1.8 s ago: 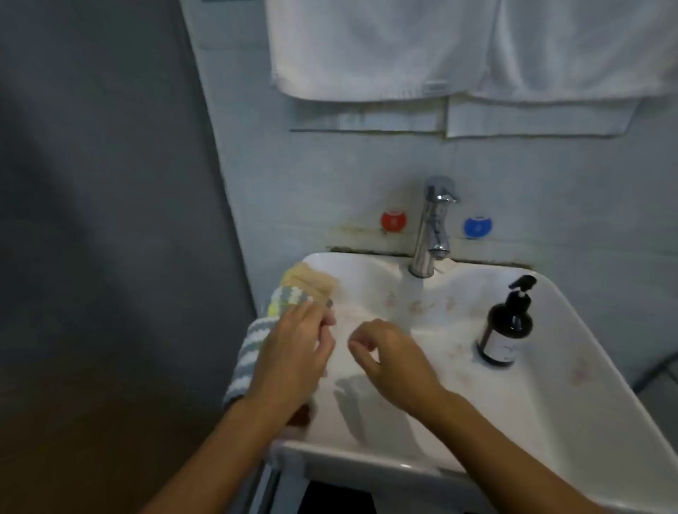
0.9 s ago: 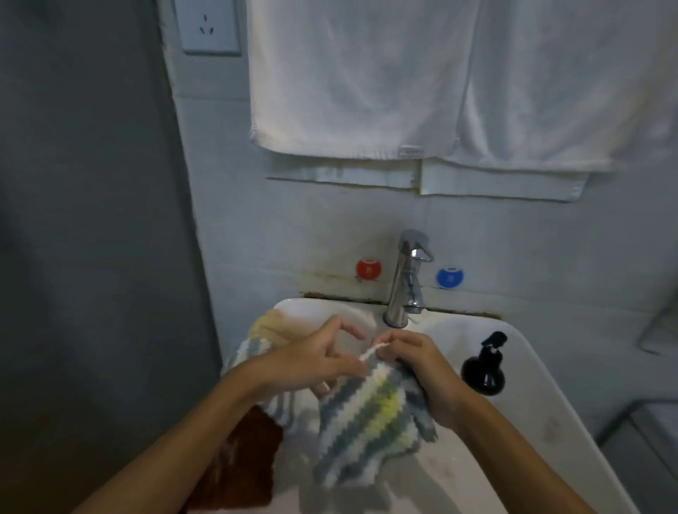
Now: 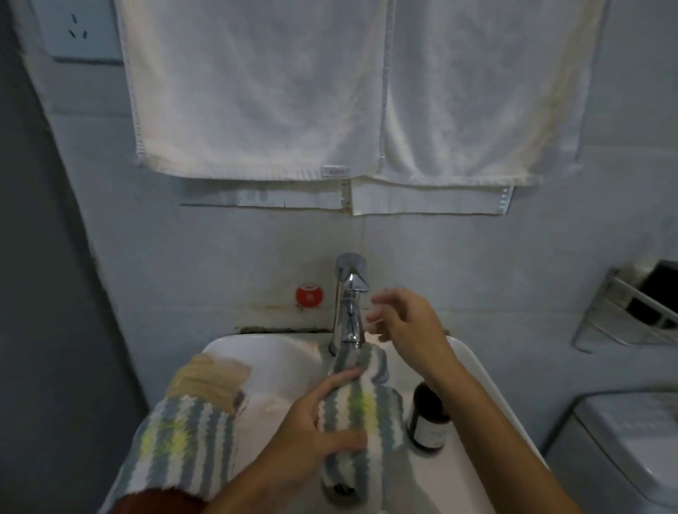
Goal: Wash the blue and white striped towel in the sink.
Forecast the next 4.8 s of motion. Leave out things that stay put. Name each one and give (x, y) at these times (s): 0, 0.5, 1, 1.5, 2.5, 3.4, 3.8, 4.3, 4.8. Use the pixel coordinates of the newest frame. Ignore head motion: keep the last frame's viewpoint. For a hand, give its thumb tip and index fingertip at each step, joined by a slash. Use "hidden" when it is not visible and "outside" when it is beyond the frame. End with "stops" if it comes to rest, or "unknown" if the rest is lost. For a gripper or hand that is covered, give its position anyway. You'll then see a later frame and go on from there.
blue and white striped towel: (363, 419) (348, 414) (366, 433) (372, 432) (421, 421) (328, 460) (328, 448) (337, 413) (337, 411)
left hand: (373, 442)/(364, 376) (356, 405)/(342, 364) (371, 429)/(357, 384) (381, 424)/(367, 384) (431, 409)/(414, 373) (314, 456)/(353, 383) (330, 446)/(323, 440) (290, 374)/(299, 388) (330, 371)/(345, 393)
right hand: (383, 305)/(373, 301) (356, 286)/(355, 267) (356, 269)/(354, 254) (402, 280)/(394, 266) (427, 317)/(426, 329) (328, 417)/(315, 426) (374, 362)/(362, 375) (380, 366)/(360, 385) (334, 380)/(322, 393)

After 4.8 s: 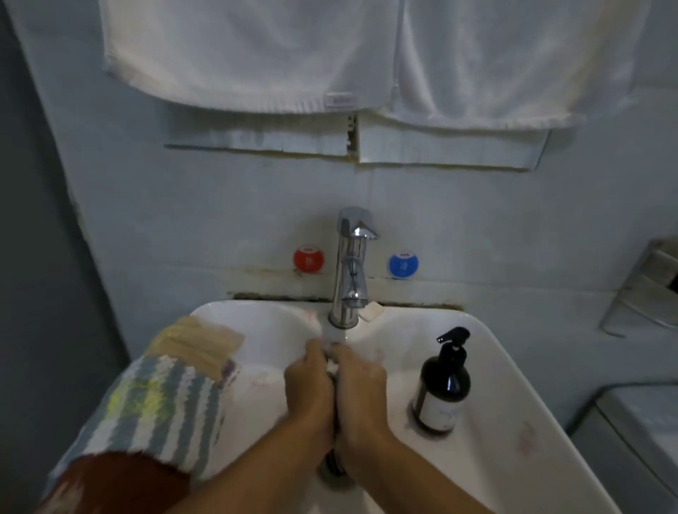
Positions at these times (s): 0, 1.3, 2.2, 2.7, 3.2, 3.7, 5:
blue and white striped towel: (334, 379) (340, 374) (351, 366) (343, 407) (348, 452) (345, 435) (336, 367)
left hand: (328, 341)/(345, 365) (331, 344)/(349, 365) (339, 346)/(359, 363) (331, 341)/(346, 359) (330, 347)/(349, 366) (335, 345)/(356, 364) (272, 303)/(290, 322)
right hand: (332, 348)/(318, 362) (334, 360)/(320, 371) (348, 344)/(335, 358) (331, 343)/(323, 364) (337, 342)/(326, 366) (336, 349)/(327, 367) (366, 337)/(362, 347)

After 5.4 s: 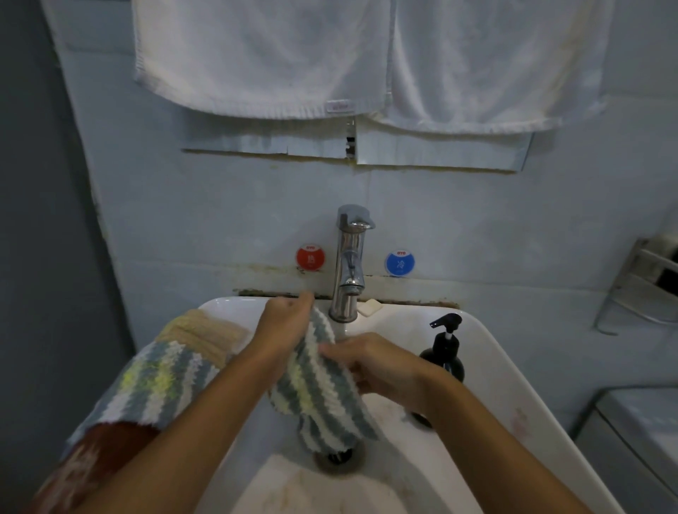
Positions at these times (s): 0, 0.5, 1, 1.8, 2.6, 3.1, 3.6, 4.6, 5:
blue and white striped towel: (319, 390) (350, 368) (346, 353) (345, 432) (346, 432) (340, 426) (338, 431) (339, 414) (340, 439)
left hand: (306, 293)/(313, 316) (303, 288)/(303, 331) (321, 303)/(333, 319) (334, 324)/(349, 345) (354, 317)/(366, 343) (326, 325)/(343, 346) (325, 320)/(342, 341) (326, 324)/(343, 340) (334, 322)/(349, 337)
right hand: (319, 339)/(314, 359) (371, 312)/(362, 327) (381, 302)/(365, 333) (344, 328)/(328, 344) (335, 329)/(323, 345) (330, 332)/(320, 345) (333, 330)/(319, 343) (332, 325)/(318, 342) (335, 330)/(322, 345)

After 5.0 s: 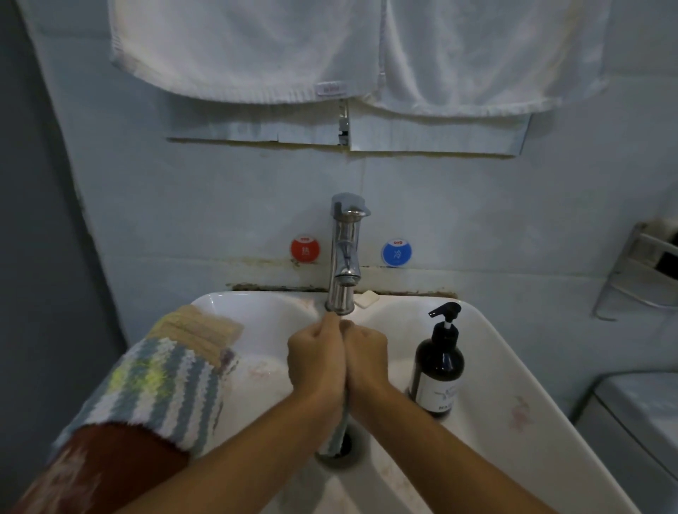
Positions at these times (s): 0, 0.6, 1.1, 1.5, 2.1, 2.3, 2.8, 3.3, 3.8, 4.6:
blue and white striped towel: (339, 432) (339, 443) (347, 386) (308, 370) (319, 353) (313, 357) (332, 353) (356, 341) (345, 333) (330, 344)
left hand: (331, 314)/(346, 328) (326, 318)/(344, 337) (314, 308)/(334, 327) (316, 284)/(311, 308) (333, 284)/(321, 325) (331, 311)/(309, 326) (303, 300)/(323, 316) (345, 323)/(362, 341) (323, 314)/(346, 330) (318, 317)/(338, 331)
right hand: (331, 322)/(318, 338) (326, 328)/(315, 343) (336, 315)/(327, 328) (345, 329)/(327, 318) (360, 298)/(349, 311) (385, 293)/(369, 304) (355, 301)/(324, 318) (343, 326)/(332, 335) (344, 318)/(330, 332) (323, 310)/(307, 332)

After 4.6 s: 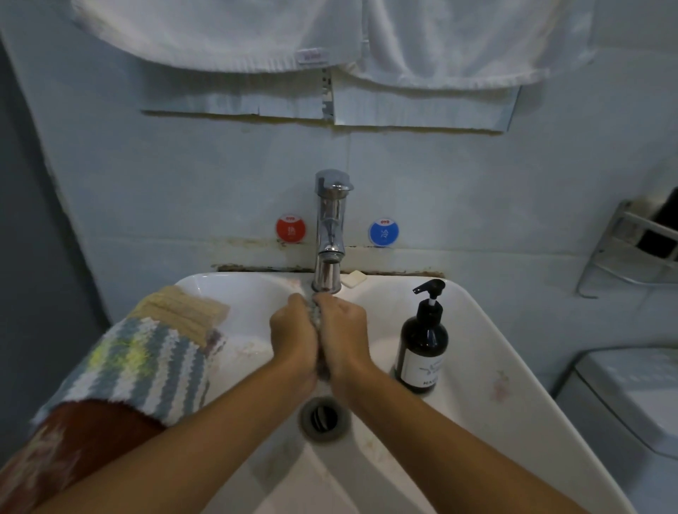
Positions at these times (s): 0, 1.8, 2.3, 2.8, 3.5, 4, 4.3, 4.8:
blue and white striped towel: (316, 323) (326, 310) (326, 321) (327, 367) (303, 348) (311, 343) (319, 321) (335, 386)
left hand: (303, 296)/(323, 310) (304, 301)/(313, 304) (306, 302)/(317, 309) (310, 304)/(329, 315) (271, 255)/(277, 263) (279, 257)/(268, 276) (291, 280)/(313, 295) (330, 291)/(347, 305)
right hand: (308, 289)/(293, 311) (319, 302)/(306, 313) (317, 309)/(300, 319) (326, 295)/(315, 312) (294, 300)/(291, 314) (347, 271)/(329, 283) (353, 268)/(338, 284) (329, 294)/(314, 310)

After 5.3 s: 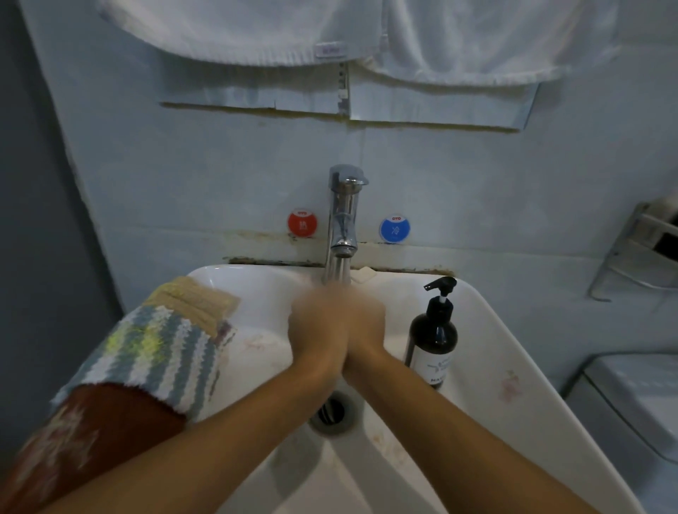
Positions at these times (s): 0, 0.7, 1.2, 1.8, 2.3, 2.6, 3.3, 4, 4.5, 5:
blue and white striped towel: (339, 376) (332, 373) (336, 381) (330, 369) (334, 378) (330, 371) (344, 328) (331, 326) (347, 338) (347, 338)
left hand: (327, 277)/(346, 295) (316, 282)/(335, 300) (320, 281)/(340, 299) (313, 280)/(333, 295) (315, 285)/(336, 299) (309, 290)/(329, 303) (302, 268)/(335, 297) (291, 273)/(316, 299) (306, 274)/(330, 305) (308, 274)/(330, 305)
right hand: (327, 291)/(316, 306) (317, 287)/(304, 308) (327, 297)/(312, 311) (326, 291)/(309, 304) (332, 294)/(317, 308) (324, 295)/(310, 309) (379, 266)/(368, 293) (355, 189)/(362, 175) (356, 161)/(361, 167) (364, 164)/(367, 165)

